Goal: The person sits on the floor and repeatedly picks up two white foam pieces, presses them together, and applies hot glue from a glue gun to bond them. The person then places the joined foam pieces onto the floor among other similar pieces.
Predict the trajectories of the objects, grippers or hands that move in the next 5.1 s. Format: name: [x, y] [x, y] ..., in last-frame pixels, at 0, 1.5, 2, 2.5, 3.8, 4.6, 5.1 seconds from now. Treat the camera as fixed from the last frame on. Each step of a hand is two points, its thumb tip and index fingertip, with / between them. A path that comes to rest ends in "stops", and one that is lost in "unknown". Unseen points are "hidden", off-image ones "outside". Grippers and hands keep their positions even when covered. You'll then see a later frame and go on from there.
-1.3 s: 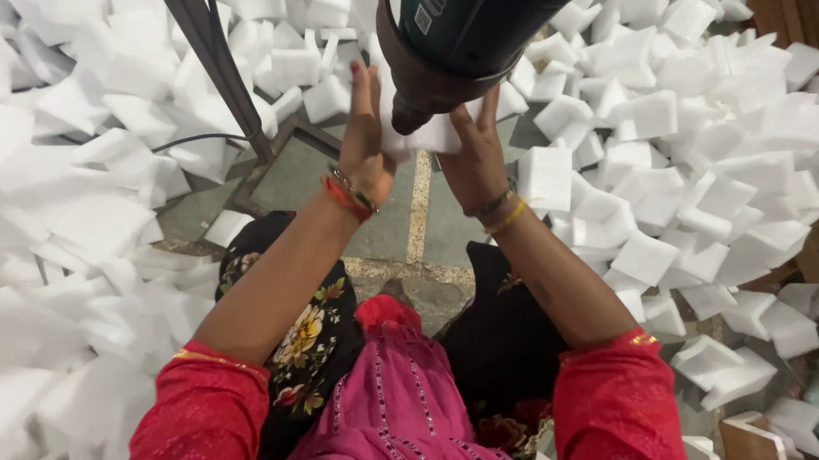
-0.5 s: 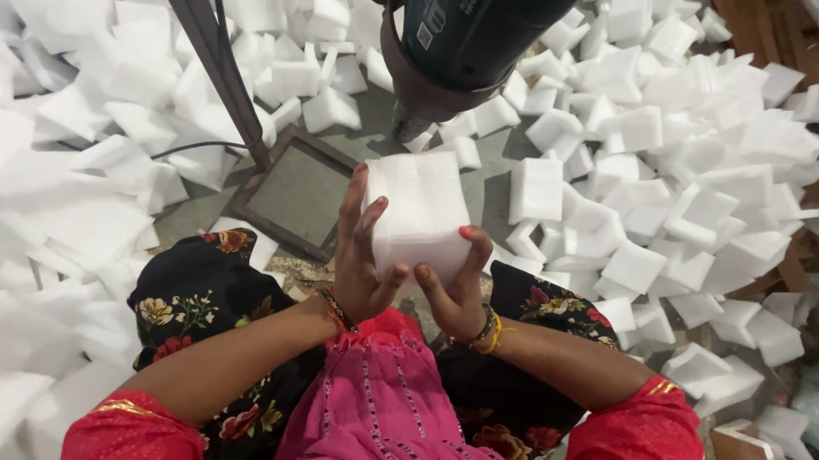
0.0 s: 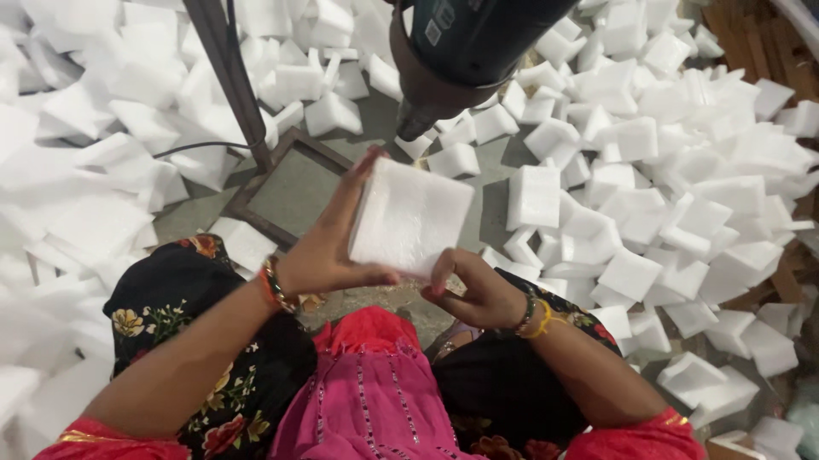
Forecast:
white foam corner block: [409, 220] [471, 230] hidden hidden hidden hidden hidden
L-shaped white foam piece: [453, 161] [453, 161] [453, 161] [416, 134] [570, 353] [332, 338] [345, 248]
flat white foam square: hidden [259, 284] [259, 284] [259, 284] [394, 232] [359, 239] [357, 224]
left hand: [399, 277]/[367, 148] [352, 328]/[371, 265] [339, 353]/[357, 303] [350, 347]/[357, 296] [374, 234]/[374, 217] [363, 246]/[373, 181] [359, 251]/[357, 183]
right hand: [429, 298]/[438, 282] [498, 220]/[503, 208] [581, 215]/[599, 201] [428, 162]/[439, 144] [479, 316]/[489, 258] [387, 292]/[489, 211] [387, 305]/[473, 215]

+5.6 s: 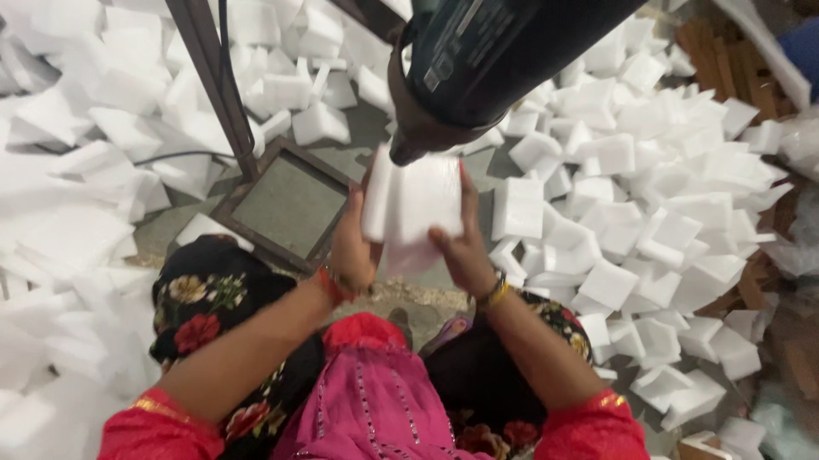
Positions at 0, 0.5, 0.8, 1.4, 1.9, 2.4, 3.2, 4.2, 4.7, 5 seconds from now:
L-shaped white foam piece: [426, 207] [426, 184] [414, 223] [439, 226] [450, 226] [443, 229] [430, 168] [448, 222] [443, 268] [445, 275]
flat white foam square: [377, 194] [391, 156] [392, 233] [378, 229] [387, 232] [389, 234] [398, 146] [369, 276] [382, 300] [398, 283]
left hand: [349, 182]/[383, 155] [361, 145]/[385, 103] [385, 252]/[380, 192] [429, 281]/[380, 173] [417, 264]/[384, 179] [423, 267]/[383, 182] [365, 124]/[404, 105] [401, 268]/[397, 209] [388, 250]/[418, 266] [367, 217]/[386, 221]
right hand: [429, 226]/[459, 162] [446, 183]/[473, 132] [423, 288]/[486, 213] [444, 306]/[490, 201] [433, 280]/[487, 210] [438, 271]/[494, 211] [448, 150]/[472, 106] [468, 289]/[476, 223] [450, 281]/[452, 259] [467, 278]/[467, 256]

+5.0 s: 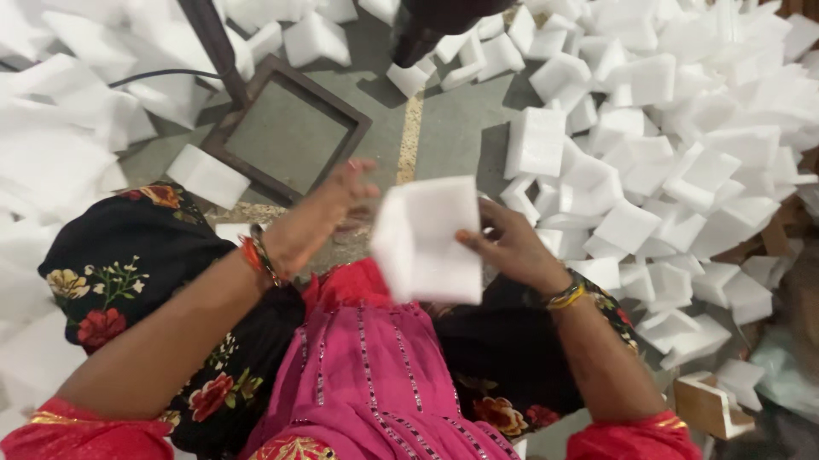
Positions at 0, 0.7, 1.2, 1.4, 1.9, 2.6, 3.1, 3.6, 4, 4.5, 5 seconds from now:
flat white foam square: [233, 234] [233, 234] [208, 231] [187, 172] outside hidden hidden hidden [270, 177] [347, 60] [315, 210]
L-shaped white foam piece: [207, 176] [207, 176] [207, 176] [203, 184] [195, 199] [395, 219] [428, 237] [413, 233] [402, 206] [392, 140] [406, 222]
left hand: [353, 164]/[380, 170] [160, 55]/[203, 66] [151, 71]/[182, 73] [237, 177]/[201, 105] [158, 121]/[119, 84] [346, 227]/[374, 180] [370, 191]/[372, 163] [363, 200]/[368, 173] [333, 160]/[368, 118] [336, 35]/[376, 3] [371, 203]/[383, 148]
right hand: [469, 237]/[470, 213] [451, 211]/[448, 197] [269, 247]/[252, 225] [259, 218]/[254, 200] [216, 205]/[220, 184] [407, 260]/[451, 196] [416, 265]/[489, 187] [403, 270]/[475, 198] [416, 217]/[454, 156] [434, 109]/[433, 69] [419, 246]/[468, 185]

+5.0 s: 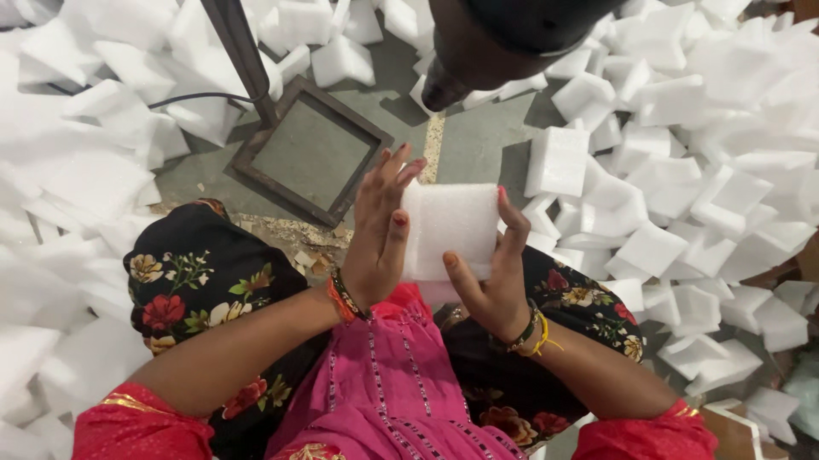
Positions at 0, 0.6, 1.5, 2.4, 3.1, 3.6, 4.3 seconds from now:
flat white foam square: [411, 230] [401, 218] [408, 164] [403, 216] [385, 215] [404, 232] hidden
L-shaped white foam piece: [456, 234] [512, 237] [476, 186] [476, 232] [514, 300] [468, 278] hidden
left hand: [406, 213]/[417, 160] [426, 235]/[410, 146] [365, 132]/[407, 107] [399, 226]/[418, 174] [376, 197]/[436, 202] [389, 219]/[431, 234] [107, 194]/[95, 188]
right hand: [450, 255]/[498, 195] [438, 271]/[505, 176] [441, 189]/[435, 177] [450, 251]/[500, 196] [527, 218]/[528, 172] [478, 258]/[482, 245] [785, 228]/[759, 215]

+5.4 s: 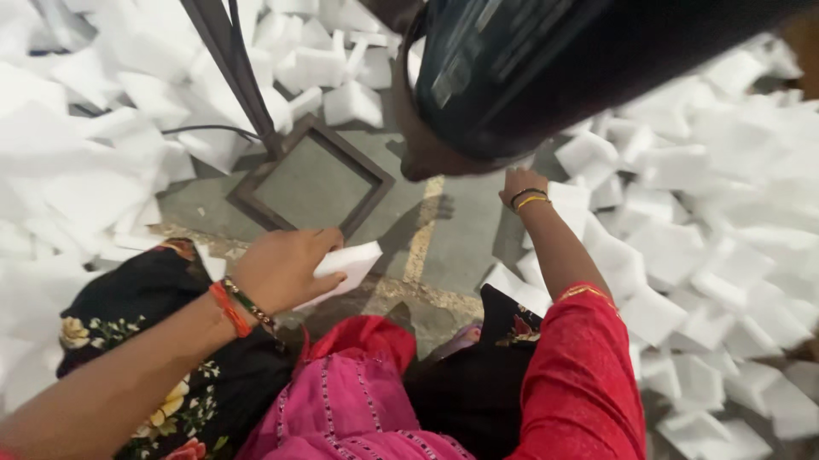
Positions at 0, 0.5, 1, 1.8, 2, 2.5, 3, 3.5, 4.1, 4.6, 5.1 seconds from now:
flat white foam square: [343, 270] [391, 235] [398, 216] [472, 313] [459, 299] [412, 303] [429, 295] [353, 223] [386, 246] [376, 251] [394, 195]
L-shaped white foam piece: hidden hidden [460, 210] [511, 286] [489, 274] [438, 276] [459, 267] [497, 264] [448, 263] [427, 270] [442, 220]
metal stand with heat gun: [273, 144] [273, 144] [273, 144] [246, 169] [263, 169] [247, 188] [225, 197] stops
left hand: [346, 276]/[336, 246] [376, 247]/[368, 207] [389, 224]/[388, 192] outside [234, 9]/[237, 39] [210, 3]/[213, 25] [195, 29]/[77, 10] [359, 229]/[348, 206] [375, 248]/[391, 206] [375, 269]/[379, 200] [353, 187]/[414, 177]
right hand: [498, 190]/[506, 179] [474, 181]/[470, 158] [475, 236]/[477, 208] [470, 341]/[501, 299] [454, 324]/[488, 283] [414, 326]/[428, 299] [430, 325]/[452, 283] [460, 284]/[495, 235] [439, 283]/[500, 246] [398, 313]/[486, 252] [437, 256]/[493, 181]

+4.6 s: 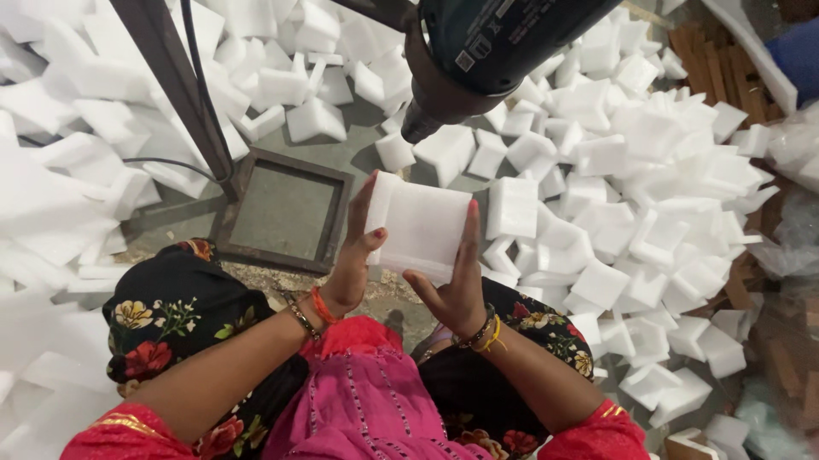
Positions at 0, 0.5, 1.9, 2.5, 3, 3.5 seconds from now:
flat white foam square: [380, 220] [385, 174] [379, 216] [386, 126] [380, 192] [382, 227]
L-shaped white foam piece: [427, 230] [433, 187] [426, 214] [430, 143] [424, 190] [425, 227]
left hand: [383, 234]/[376, 176] [351, 167]/[398, 159] [406, 241]/[378, 166] [353, 94]/[387, 75] [374, 183]/[368, 139] [390, 231]/[376, 175]
right hand: [405, 274]/[476, 206] [436, 216]/[470, 151] [415, 262]/[470, 188] [432, 133]/[455, 97] [425, 201]/[462, 147] [433, 245]/[468, 193]

